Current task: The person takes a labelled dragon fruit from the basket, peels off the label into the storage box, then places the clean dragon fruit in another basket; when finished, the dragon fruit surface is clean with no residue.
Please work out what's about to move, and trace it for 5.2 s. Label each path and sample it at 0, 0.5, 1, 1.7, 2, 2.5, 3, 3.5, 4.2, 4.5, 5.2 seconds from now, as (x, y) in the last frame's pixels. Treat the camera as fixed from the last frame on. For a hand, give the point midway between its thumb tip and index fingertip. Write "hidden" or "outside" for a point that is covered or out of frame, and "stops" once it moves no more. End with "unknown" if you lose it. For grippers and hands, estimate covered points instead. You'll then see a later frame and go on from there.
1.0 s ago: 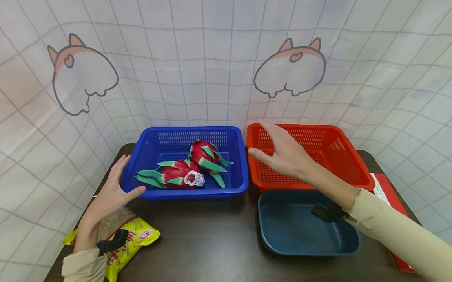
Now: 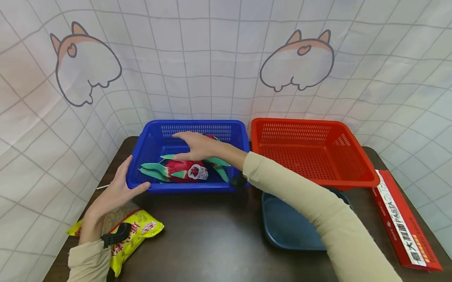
red dragon fruit with green leaves: (182, 170) (182, 170) (182, 170) (181, 169) (182, 168) (182, 169) (181, 169) (181, 169) (182, 161) (181, 157) (190, 167)
white and red sticker label: (198, 172) (198, 172) (198, 172) (196, 172) (195, 173) (194, 173) (194, 173) (194, 172) (195, 163) (196, 160) (208, 175)
right hand: (175, 148) (162, 154) (166, 156) (169, 160) (168, 162) (166, 162) (166, 164) (163, 163) (161, 154) (162, 146) (170, 152)

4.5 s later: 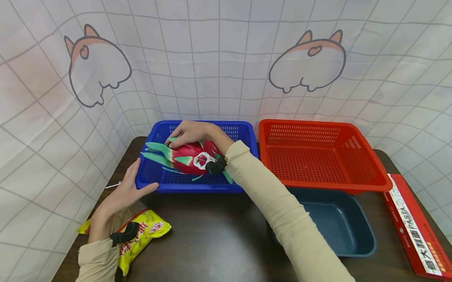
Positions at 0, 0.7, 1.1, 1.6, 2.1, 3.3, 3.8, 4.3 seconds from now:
red dragon fruit with green leaves: (189, 158) (198, 168) (210, 214) (224, 233) (222, 230) (219, 229) (218, 228) (220, 222)
white and red sticker label: (203, 161) (216, 177) (233, 220) (244, 240) (240, 235) (231, 239) (231, 239) (234, 222)
left hand: (150, 168) (151, 169) (151, 169) (151, 168) (151, 169) (188, 192) (221, 229) (226, 218)
right hand: (170, 147) (179, 153) (186, 193) (201, 220) (198, 218) (213, 211) (237, 220) (240, 218)

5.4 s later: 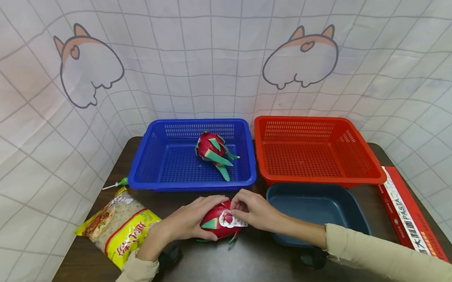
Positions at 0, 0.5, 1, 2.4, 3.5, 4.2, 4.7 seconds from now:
white and red sticker label: (232, 219) (232, 219) (232, 220) (286, 211) (280, 207) stops
right hand: (231, 209) (232, 208) (232, 208) (279, 201) (276, 204) (279, 202) (281, 209)

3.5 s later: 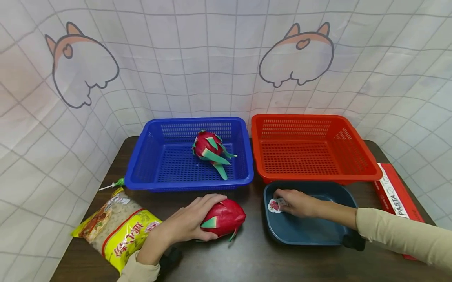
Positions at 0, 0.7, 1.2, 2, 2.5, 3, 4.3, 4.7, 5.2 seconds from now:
red dragon fruit with green leaves: (219, 218) (219, 218) (219, 218) (219, 220) (219, 220) (219, 219) (219, 218) (222, 218) (225, 209)

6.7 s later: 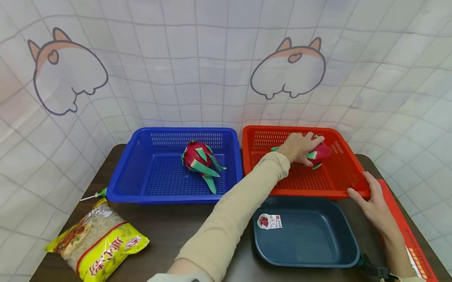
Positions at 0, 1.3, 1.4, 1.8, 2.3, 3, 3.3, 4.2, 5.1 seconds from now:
left hand: (313, 151) (311, 149) (314, 147) (324, 144) (331, 167) (298, 205) (273, 206) (189, 162) (136, 168)
right hand: (351, 178) (349, 178) (350, 179) (350, 178) (349, 178) (350, 178) (349, 178) (350, 178) (334, 165)

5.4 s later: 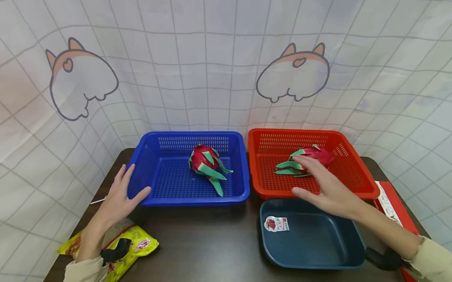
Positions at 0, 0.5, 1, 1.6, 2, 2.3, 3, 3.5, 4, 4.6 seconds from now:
right hand: (290, 174) (241, 177) (209, 163) (186, 154) (193, 157) (193, 158) (192, 162) stops

